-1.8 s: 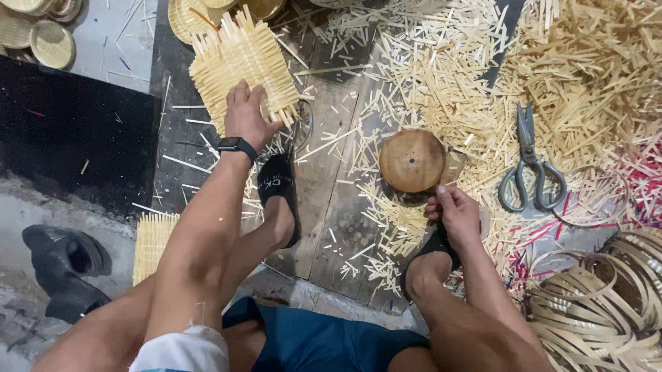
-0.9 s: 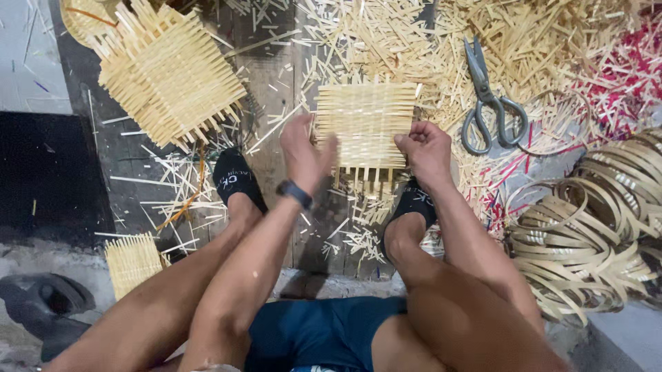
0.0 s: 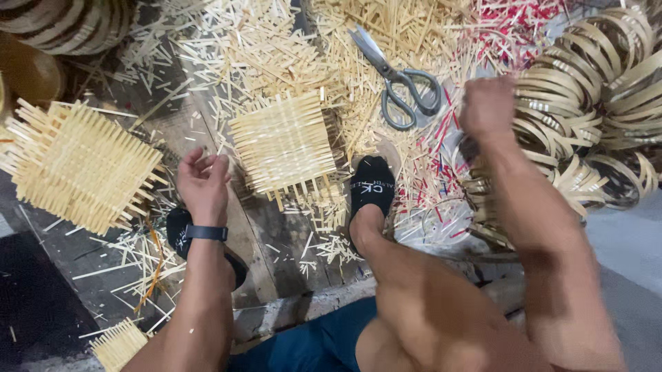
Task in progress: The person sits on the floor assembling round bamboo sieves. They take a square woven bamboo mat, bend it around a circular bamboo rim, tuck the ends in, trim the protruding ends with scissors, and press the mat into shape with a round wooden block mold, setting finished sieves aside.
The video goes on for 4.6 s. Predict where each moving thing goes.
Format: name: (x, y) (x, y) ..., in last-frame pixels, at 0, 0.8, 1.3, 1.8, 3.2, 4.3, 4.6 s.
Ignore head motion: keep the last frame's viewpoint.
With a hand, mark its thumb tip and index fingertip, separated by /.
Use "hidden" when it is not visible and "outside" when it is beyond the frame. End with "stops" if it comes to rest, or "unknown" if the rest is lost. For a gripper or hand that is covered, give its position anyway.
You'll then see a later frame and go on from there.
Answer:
thin bamboo rim ring: (481, 88) (323, 353) (282, 310) (259, 256) (281, 155) (271, 158) (278, 151)
left hand: (224, 157)/(202, 149) (243, 160)/(309, 190) (237, 144)/(282, 183) (232, 151)/(234, 181) (262, 151)/(254, 143) (258, 126)/(251, 121) (276, 99)/(279, 104)
right hand: (468, 98)/(472, 96) (301, 231)/(306, 216) (257, 223)/(267, 198) (298, 138)/(317, 171) (317, 125)/(320, 117) (306, 123)/(316, 120) (299, 172)/(305, 183)

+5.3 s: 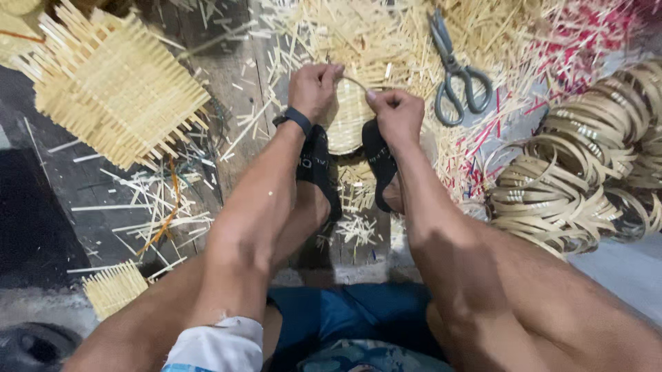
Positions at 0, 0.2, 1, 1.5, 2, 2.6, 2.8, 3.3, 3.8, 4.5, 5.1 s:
round wooden block mold: hidden hidden (341, 119) (357, 109) (355, 110) (361, 118) (355, 114) (347, 108) (353, 113) (348, 114) (347, 112)
gray metal scissors: (454, 70) (454, 70) (459, 76) (458, 102) (416, 111) (411, 102) (410, 102) (415, 98) (403, 99) stops
thin bamboo rim ring: (344, 115) (342, 116) (341, 120) (355, 109) (352, 109) (358, 116) (353, 113) (347, 108) (353, 113) (348, 112) (346, 112)
left hand: (340, 64)/(338, 72) (339, 61)/(332, 78) (346, 156)/(342, 140) (365, 136)/(365, 86) (364, 135)/(346, 91) (356, 138)/(368, 98) (358, 139)/(358, 102) (366, 135)/(364, 106) (360, 135)/(354, 94) (368, 137)/(367, 101) (359, 137)/(358, 99)
right hand: (368, 91)/(374, 98) (366, 97)/(371, 105) (453, 119)/(468, 106) (446, 141)/(460, 128) (415, 129)/(443, 118) (418, 121)/(442, 102) (426, 115)/(436, 102) (420, 115)/(446, 96) (417, 117)/(437, 105) (412, 120)/(434, 107) (420, 114)/(431, 100)

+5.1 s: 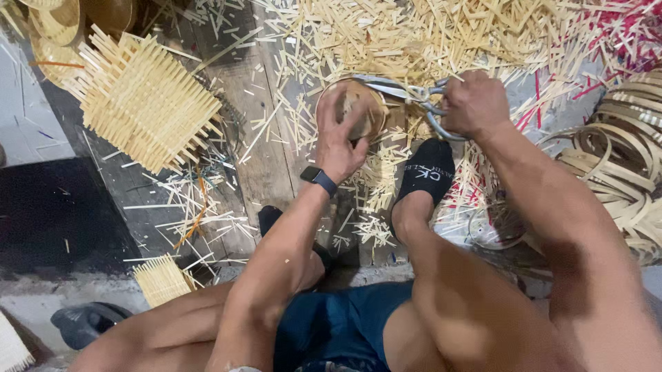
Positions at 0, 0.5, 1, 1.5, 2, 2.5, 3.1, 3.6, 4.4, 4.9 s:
round wooden block mold: (354, 111) (355, 113) (371, 133) (355, 120) (353, 135) (355, 120) (380, 126) (384, 138) (364, 118) (354, 111)
gray metal scissors: (417, 94) (439, 81) (484, 72) stops
thin bamboo rim ring: (353, 111) (355, 111) (372, 131) (355, 122) (353, 136) (355, 122) (373, 116) (310, 113) hidden hidden
left hand: (368, 135)/(362, 97) (359, 125)/(337, 85) (358, 94)/(360, 85) (330, 119)/(343, 114) (331, 146)/(338, 144) (338, 132)/(342, 128) (362, 114)/(363, 106) (274, 80)/(283, 89) (334, 114)/(329, 105) (195, 116)/(190, 114)
right hand: (441, 106)/(454, 89) (454, 104)/(466, 104) (390, 111)/(389, 105) (384, 122)/(386, 124) (382, 140)/(389, 134) (375, 136)/(379, 138) (372, 138)/(373, 126) (399, 149)/(388, 147) (382, 116)/(379, 111) (391, 123)/(389, 129)

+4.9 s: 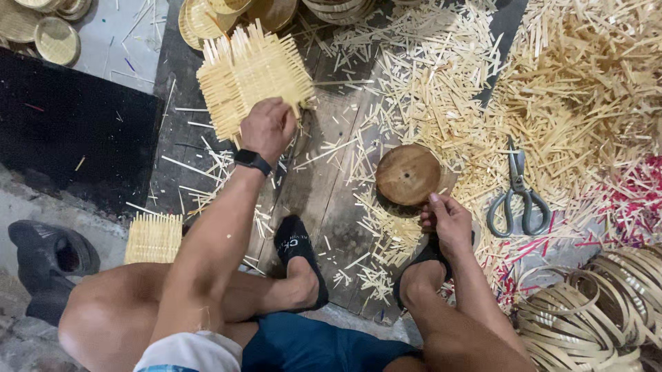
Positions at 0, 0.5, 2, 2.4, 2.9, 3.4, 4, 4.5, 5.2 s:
woven bamboo mat: (257, 79) (414, 179) (413, 171) stops
bunch of bamboo rings: hidden hidden (597, 369) outside outside (590, 209) (603, 213) stops
left hand: (292, 114)/(290, 110) (398, 218)/(397, 198) (326, 145)/(315, 132) (326, 148)/(317, 136) (324, 149)/(319, 140) (304, 145)/(296, 135) (329, 130)/(321, 117) (466, 189)/(484, 169) (419, 147)/(413, 209)
right hand: (435, 196)/(429, 201) (433, 190)/(435, 184) outside outside outside (631, 228)/(645, 239) (574, 215)/(586, 216) (629, 229)/(635, 217) (415, 218)/(426, 206)

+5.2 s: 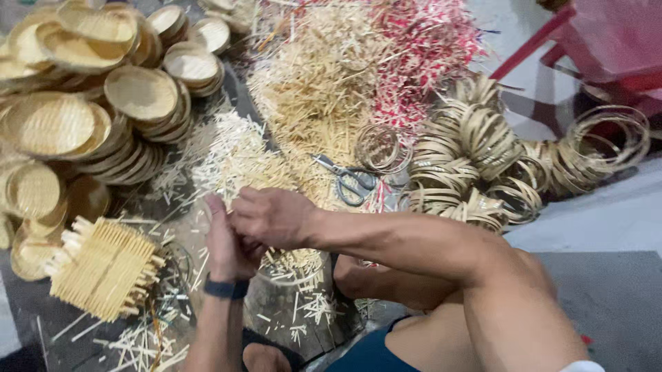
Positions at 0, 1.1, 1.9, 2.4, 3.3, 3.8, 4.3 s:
thin bamboo rim ring: (284, 248) (263, 220) (270, 220) (271, 218) stops
left hand: (206, 195)/(237, 226) (226, 202)/(229, 214) (245, 229)/(241, 225) (247, 227)/(241, 223) (250, 229)/(245, 225) (258, 194)/(259, 193) (261, 190)/(260, 194)
right hand: (243, 230)/(242, 219) (277, 199)/(278, 201) (287, 205)/(288, 199) (288, 203)/(290, 198) (288, 204)/(291, 198) (275, 240)/(279, 249) (279, 236)/(282, 244)

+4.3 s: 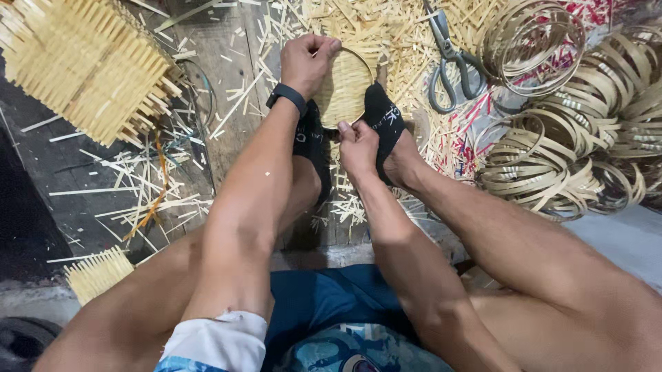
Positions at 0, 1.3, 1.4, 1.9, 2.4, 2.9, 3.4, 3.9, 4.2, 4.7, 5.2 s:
round wooden block mold: hidden (340, 87) (337, 97) (348, 78) (346, 81) (349, 78) (343, 81) (346, 80) (348, 83) (356, 85) (347, 83)
gray metal scissors: (450, 58) (450, 58) (454, 60) (444, 78) (406, 75) (404, 75) (407, 71) (403, 71) (407, 74) (399, 71) (393, 71)
thin bamboo rim ring: (342, 88) (338, 90) (338, 99) (346, 77) (346, 81) (349, 76) (343, 78) (345, 79) (346, 82) (354, 83) (347, 82)
left hand: (340, 36)/(334, 40) (343, 126)/(351, 124) (344, 137)/(350, 124) (348, 109)/(353, 62) (360, 108)/(359, 70) (364, 102)/(360, 67) (358, 106)/(339, 61) (349, 100)/(340, 64) (347, 109)/(357, 71) (357, 108)/(356, 64) (348, 109)/(345, 67)
right hand: (338, 114)/(337, 125) (471, 97)/(476, 90) (445, 100)/(460, 87) (438, 112)/(451, 95) (416, 99)/(433, 78) (417, 92)/(435, 75) (420, 85)/(436, 73) (413, 86)/(431, 71) (417, 84)/(437, 75) (409, 87)/(433, 70) (414, 88)/(431, 74)

